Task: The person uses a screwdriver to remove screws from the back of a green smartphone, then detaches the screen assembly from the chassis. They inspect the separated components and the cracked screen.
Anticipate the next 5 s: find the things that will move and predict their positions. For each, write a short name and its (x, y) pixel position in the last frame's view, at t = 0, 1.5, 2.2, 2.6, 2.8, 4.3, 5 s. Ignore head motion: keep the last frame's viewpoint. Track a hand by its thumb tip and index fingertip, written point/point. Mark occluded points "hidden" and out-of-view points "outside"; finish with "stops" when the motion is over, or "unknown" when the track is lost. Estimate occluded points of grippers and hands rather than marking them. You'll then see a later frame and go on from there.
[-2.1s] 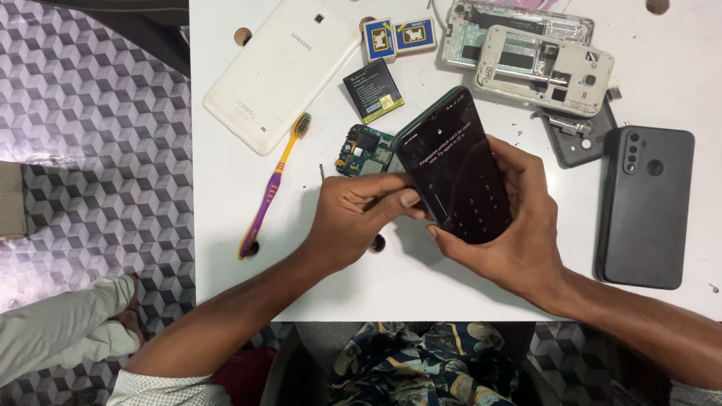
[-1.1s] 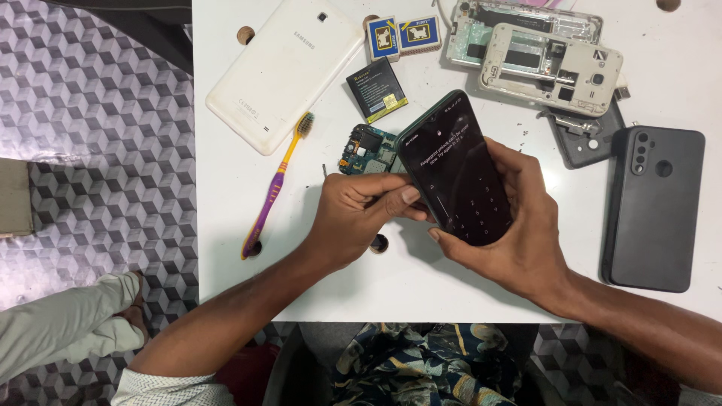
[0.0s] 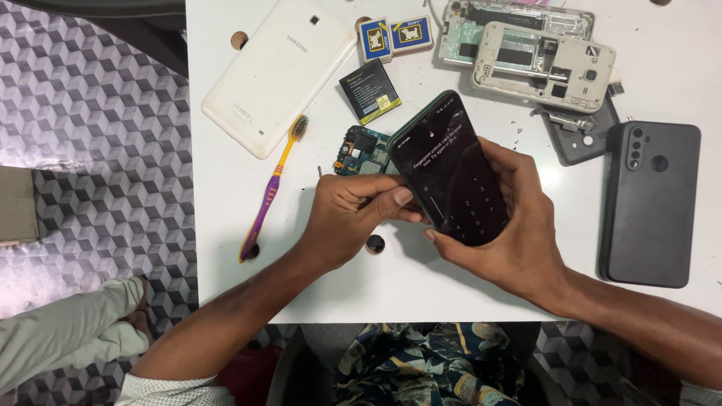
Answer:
left hand: (405, 193)/(420, 191) (406, 195)/(418, 195) (408, 195)/(420, 196) (396, 183)/(424, 182) (388, 175)/(423, 177) (408, 180)/(428, 173) (373, 145)/(388, 116)
right hand: (434, 238)/(483, 144) (432, 236)/(481, 143) (436, 239)/(482, 144) (435, 233)/(485, 140) (436, 232)/(487, 139) (436, 222)/(496, 135) (482, 196)/(465, 143)

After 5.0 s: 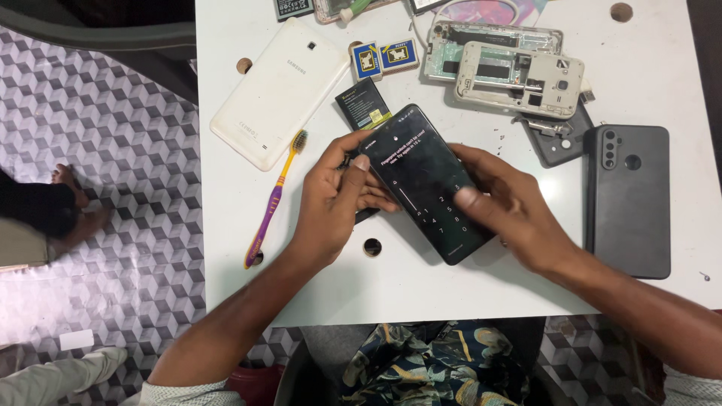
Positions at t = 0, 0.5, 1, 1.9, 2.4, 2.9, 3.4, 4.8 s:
green smartphone: (428, 184) (439, 199) (466, 170) (486, 162) (503, 152) (503, 151) (497, 156) (460, 181)
left hand: (364, 159)/(377, 133) (372, 167)/(393, 144) (347, 158)/(361, 124) (365, 182)/(371, 145) (360, 180)/(366, 146) (360, 182)/(369, 148) (361, 181)/(370, 147) (450, 279)/(428, 164)
right hand: (462, 198)/(448, 154) (476, 164)/(411, 210) (501, 182)/(438, 181) (515, 162)/(449, 152) (558, 137)/(459, 136) (561, 139)/(459, 142) (537, 160)/(458, 137) (487, 202)/(442, 154)

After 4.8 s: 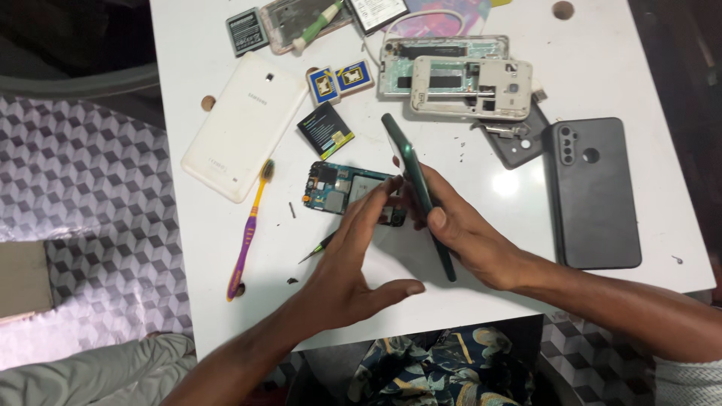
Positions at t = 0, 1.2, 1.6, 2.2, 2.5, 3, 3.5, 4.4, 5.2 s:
green smartphone: (419, 194) (414, 212) (436, 185) (436, 179) (439, 178) (441, 178) (444, 172) (439, 168) (443, 174)
left hand: (420, 291)/(383, 182) (427, 275)/(359, 175) (378, 235)/(327, 169) (368, 231)/(321, 168) (364, 227)/(320, 168) (358, 225)/(316, 166) (355, 222)/(315, 165) (422, 262)/(408, 227) (347, 240)/(328, 231)
right hand: (440, 215)/(403, 166) (425, 237)/(393, 187) (466, 169)/(398, 159) (470, 160)/(397, 158) (470, 158)/(401, 156) (470, 160)/(403, 155) (471, 155)/(408, 149) (446, 183)/(427, 129) (454, 158)/(434, 150)

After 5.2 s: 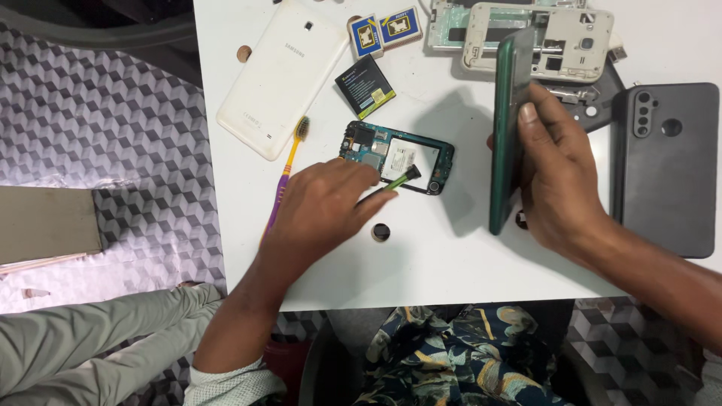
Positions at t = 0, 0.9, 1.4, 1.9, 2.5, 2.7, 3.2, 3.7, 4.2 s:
green smartphone: (509, 130) (489, 162) (479, 181) (475, 183) (473, 184) (473, 184) (471, 186) stops
green and black screwdriver: (378, 194) (374, 155) (373, 213) (374, 226) (375, 215) (374, 214) (377, 213) (386, 229) (388, 237)
left hand: (392, 196)/(372, 185) (376, 160)/(373, 134) (421, 210)/(403, 190) (429, 213)/(411, 189) (426, 209)/(412, 183) (426, 207)/(416, 182) (424, 202)/(413, 180) (437, 220)/(420, 195) (442, 227)/(425, 205)
right hand: (526, 110)/(501, 101) (494, 128)/(460, 120) (479, 155)/(443, 154) (473, 157)/(439, 153) (471, 158)/(436, 155) (469, 158)/(435, 155) (468, 161)/(435, 155) stops

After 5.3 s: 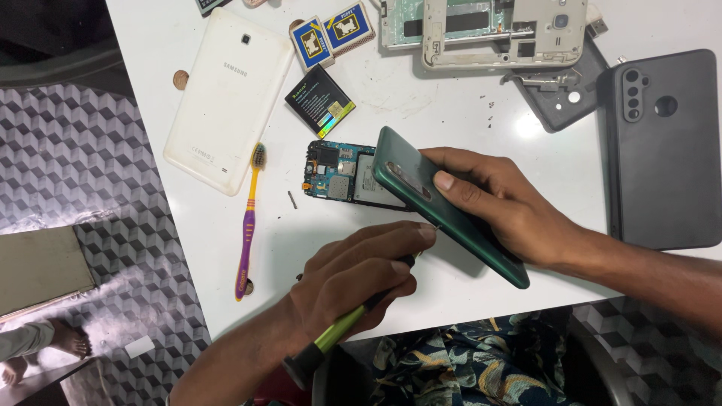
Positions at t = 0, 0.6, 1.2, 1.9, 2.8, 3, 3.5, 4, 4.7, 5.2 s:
green and black screwdriver: (361, 309) (362, 310) (332, 298) (332, 288) (335, 287) (344, 291) (343, 292) (348, 303) (338, 299) (329, 305)
left hand: (418, 277)/(396, 272) (421, 277)/(395, 267) (390, 260)/(362, 253) (391, 264)/(368, 247) (395, 268)/(370, 247) (399, 272)/(375, 251) (399, 269)/(373, 251) (408, 266)/(385, 266) (398, 263)/(369, 253) (390, 273)/(361, 258)

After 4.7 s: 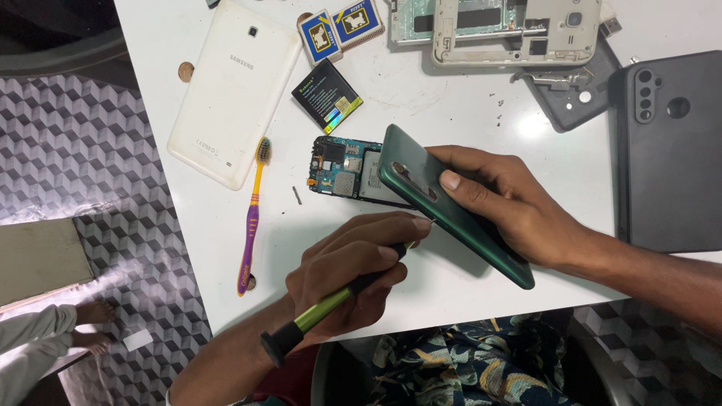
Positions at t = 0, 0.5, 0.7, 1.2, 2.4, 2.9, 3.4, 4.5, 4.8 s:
green smartphone: (456, 208) (454, 206) (454, 207) (454, 206) (465, 198) (448, 190) hidden (470, 215) (487, 228)
green and black screwdriver: (347, 292) (339, 298) (339, 292) (354, 303) (308, 284) (274, 293) (333, 199) (356, 373) (318, 303)
left hand: (408, 258)/(380, 247) (400, 267)/(372, 252) (400, 259)/(371, 248) (418, 272)/(385, 261) (361, 253)/(343, 245) (338, 265)/(316, 258) (358, 235)/(353, 205) (410, 319)/(404, 315) (362, 266)/(355, 262)
right hand: (448, 183)/(415, 169) (448, 182)/(413, 167) (446, 181)/(412, 166) (447, 183)/(413, 168) (457, 228)/(444, 147) (443, 230)/(452, 131) (436, 195)/(441, 112) (444, 267)/(508, 145) (464, 264)/(465, 156)

